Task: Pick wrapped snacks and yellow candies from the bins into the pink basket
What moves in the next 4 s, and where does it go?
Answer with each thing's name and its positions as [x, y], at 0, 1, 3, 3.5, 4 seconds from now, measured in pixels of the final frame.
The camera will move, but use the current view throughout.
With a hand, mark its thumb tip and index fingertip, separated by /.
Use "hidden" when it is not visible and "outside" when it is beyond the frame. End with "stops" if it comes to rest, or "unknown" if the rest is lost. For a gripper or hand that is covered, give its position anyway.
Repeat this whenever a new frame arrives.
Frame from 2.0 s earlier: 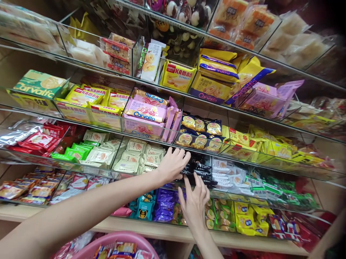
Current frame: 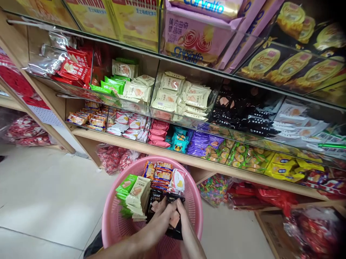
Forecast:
bunch of black snack packets: [174, 214] [176, 212] [157, 202] [152, 201] [151, 195]
right hand: [178, 199]/[173, 191] [183, 202]/[177, 197] [159, 195]/[160, 191] [155, 187]/[152, 187] [162, 184]/[147, 188]

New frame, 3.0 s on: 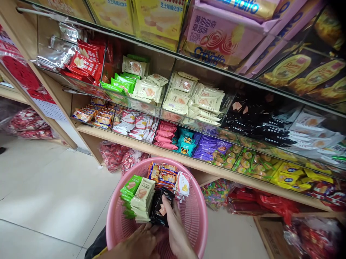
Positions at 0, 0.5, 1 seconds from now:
bunch of black snack packets: [163, 206] [158, 205] [157, 198]
right hand: [166, 199]/[165, 194] [162, 190]/[157, 190] [168, 188]/[152, 190]

